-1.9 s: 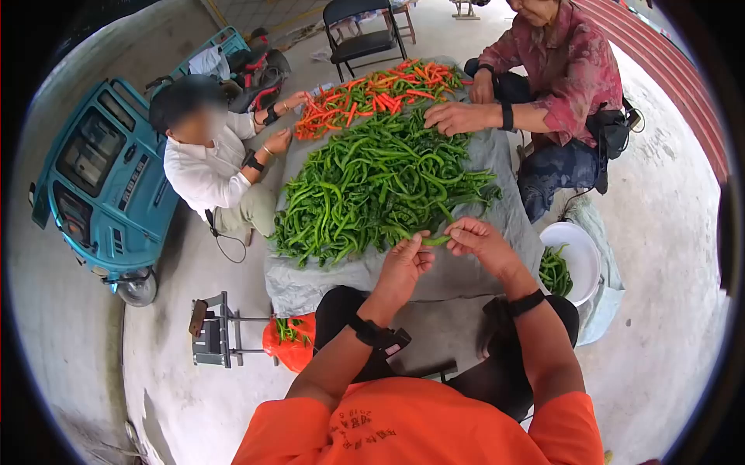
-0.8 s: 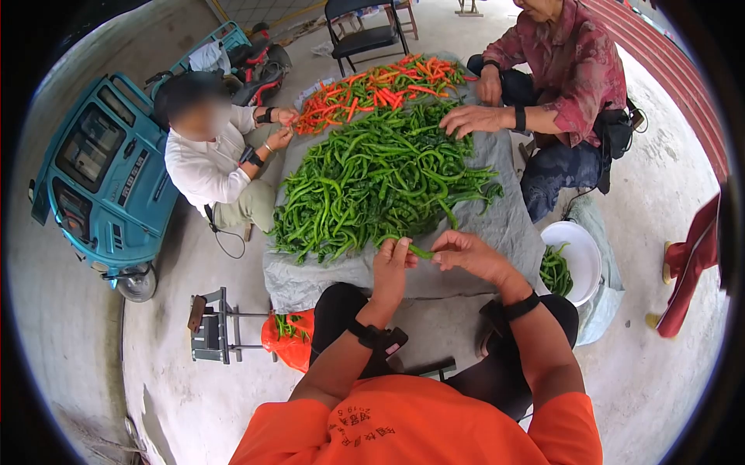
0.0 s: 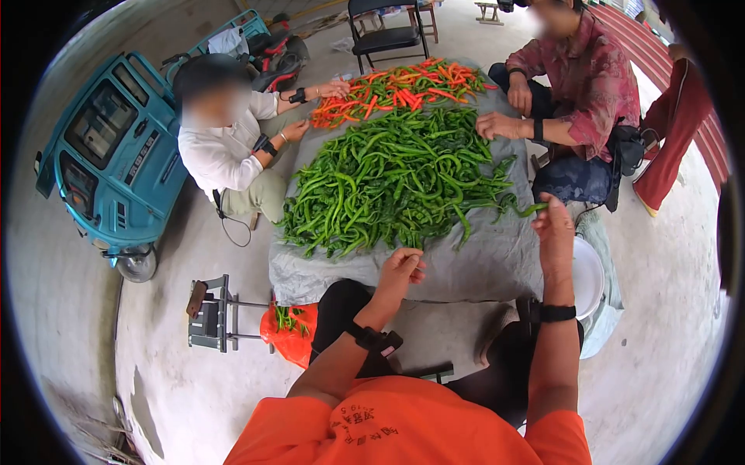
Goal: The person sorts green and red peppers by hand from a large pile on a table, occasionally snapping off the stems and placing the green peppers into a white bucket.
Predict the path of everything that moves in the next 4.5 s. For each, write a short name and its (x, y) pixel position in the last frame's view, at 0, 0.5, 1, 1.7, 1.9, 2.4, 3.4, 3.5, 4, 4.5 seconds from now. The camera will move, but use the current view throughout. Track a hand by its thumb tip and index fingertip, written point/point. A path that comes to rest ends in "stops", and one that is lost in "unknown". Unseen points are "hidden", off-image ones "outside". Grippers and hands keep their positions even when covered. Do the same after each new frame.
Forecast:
green chili pepper: (532, 209) (585, 239) hidden hidden hidden hidden hidden hidden hidden hidden
long green chili pepper: hidden hidden hidden hidden hidden (434, 223) (447, 250) (448, 249) (556, 208) (590, 209)
left hand: (414, 256)/(420, 254) (338, 236)/(333, 226) (340, 235)/(341, 225) (317, 192)/(312, 191) (315, 191)/(319, 195) (414, 239)/(420, 250) (438, 266)/(440, 262) (436, 265)/(438, 257) (335, 207)/(334, 197) (332, 190)/(334, 180)
right hand: (554, 201)/(543, 196) (603, 238)/(599, 232) (580, 226)/(573, 224) (557, 207)/(548, 205) (550, 206)/(542, 204) (466, 237)/(459, 225) (462, 239)/(452, 240) (469, 232)/(458, 237) (594, 217)/(582, 210) (615, 228)/(610, 219)

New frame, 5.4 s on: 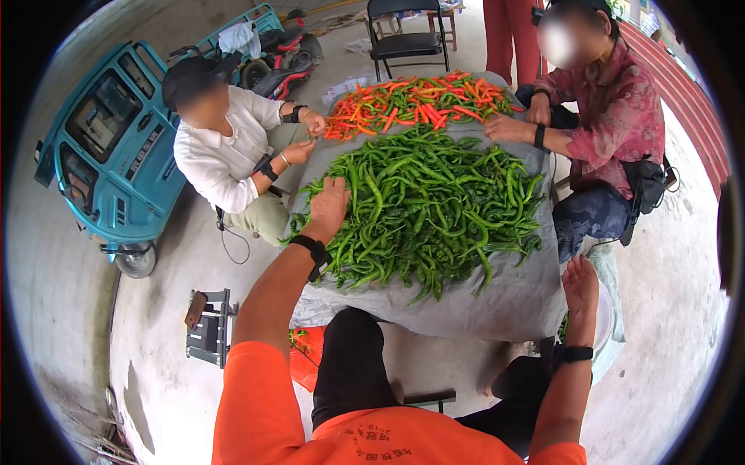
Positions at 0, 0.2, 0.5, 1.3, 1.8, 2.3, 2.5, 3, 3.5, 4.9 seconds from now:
curved green chili pepper: hidden hidden hidden hidden hidden (337, 172) (381, 234) (454, 306) (457, 318) hidden
left hand: (346, 194)/(340, 184) (339, 188)/(335, 182) (332, 194)/(327, 189) (365, 209)/(363, 196) (367, 197)/(360, 195) (346, 180)/(343, 182) (398, 232)/(402, 237) (473, 313)/(471, 311) (469, 323)/(474, 314) (359, 219)/(356, 206)
right hand: (586, 258)/(581, 254) (583, 255)/(577, 251) (575, 252)/(569, 248) (562, 252)/(557, 249) (552, 254)/(547, 248) (546, 254)/(540, 250) (526, 264)/(517, 260) (486, 295)/(477, 295) (490, 296)/(485, 300) (611, 286)/(624, 280)

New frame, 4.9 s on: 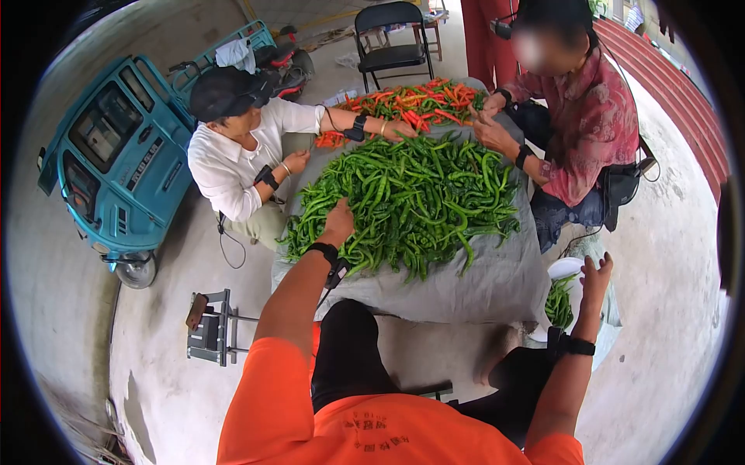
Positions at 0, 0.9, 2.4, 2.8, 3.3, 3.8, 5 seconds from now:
green chili pepper: hidden hidden (414, 221) (467, 269) (606, 253) hidden hidden
left hand: (351, 214)/(348, 203) (408, 258)/(413, 260) (419, 231)/(427, 235) (462, 295)/(464, 297) (391, 331)/(392, 324) (390, 350)/(394, 337) (366, 225)/(373, 224)
right hand: (590, 258)/(604, 253) (480, 272)/(475, 259) (548, 236)/(542, 226) (463, 273)/(455, 279) (592, 255)/(595, 254) (538, 250)/(538, 245) (403, 218)/(401, 207)

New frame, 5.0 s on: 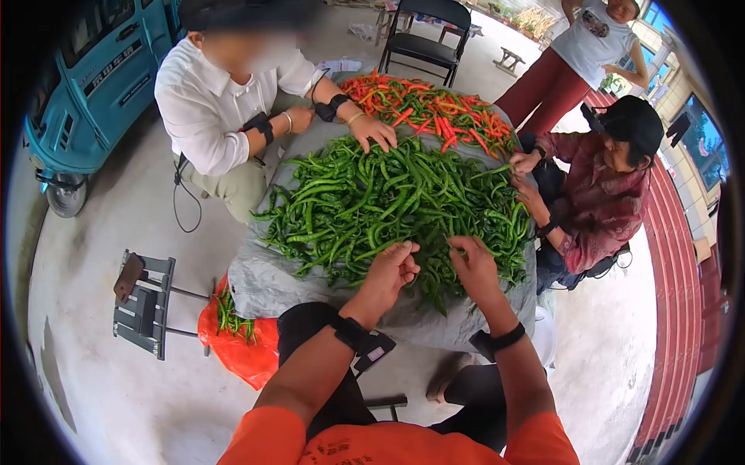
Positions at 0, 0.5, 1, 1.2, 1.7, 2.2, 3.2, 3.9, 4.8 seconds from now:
long green chili pepper: hidden hidden hidden (390, 203) (441, 191) (450, 268) (471, 286) hidden hidden
left hand: (410, 247)/(414, 246) (392, 239)/(396, 234) (397, 243)/(400, 237) (394, 243)/(396, 235) (403, 242)/(402, 233) (443, 259)/(443, 266) (439, 266)/(439, 263) (437, 259)/(437, 257) (425, 260)/(429, 256)
right hand: (455, 253)/(455, 239) (404, 204)/(411, 187) (406, 198)/(414, 190) (388, 209)/(398, 196) (450, 193)/(449, 183) (481, 277)/(470, 270) (471, 324)/(464, 322) (497, 322)/(497, 315) (513, 353)/(509, 349)

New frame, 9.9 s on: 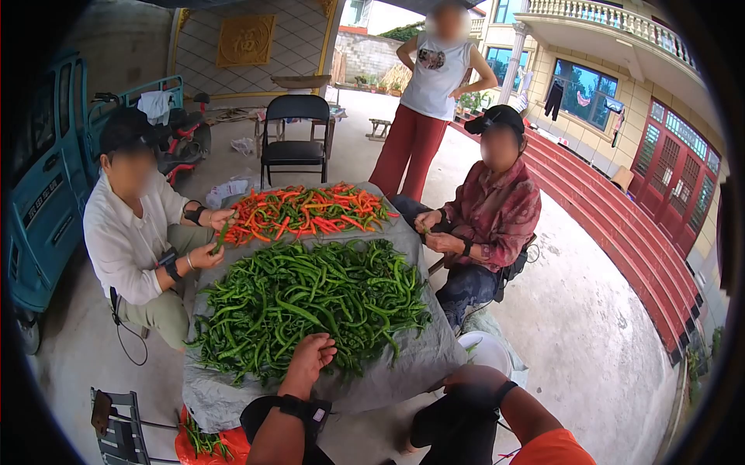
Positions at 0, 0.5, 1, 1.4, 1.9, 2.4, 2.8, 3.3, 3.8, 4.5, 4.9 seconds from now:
left hand: (322, 338)/(326, 336) (322, 338)/(326, 336) (322, 338)/(326, 336) (323, 339)/(327, 336) (323, 339)/(327, 336) (323, 338)/(327, 336) (317, 327)/(321, 339) (335, 339)/(321, 343) (317, 324)/(312, 342) (312, 325)/(314, 324) (317, 325)/(319, 325)

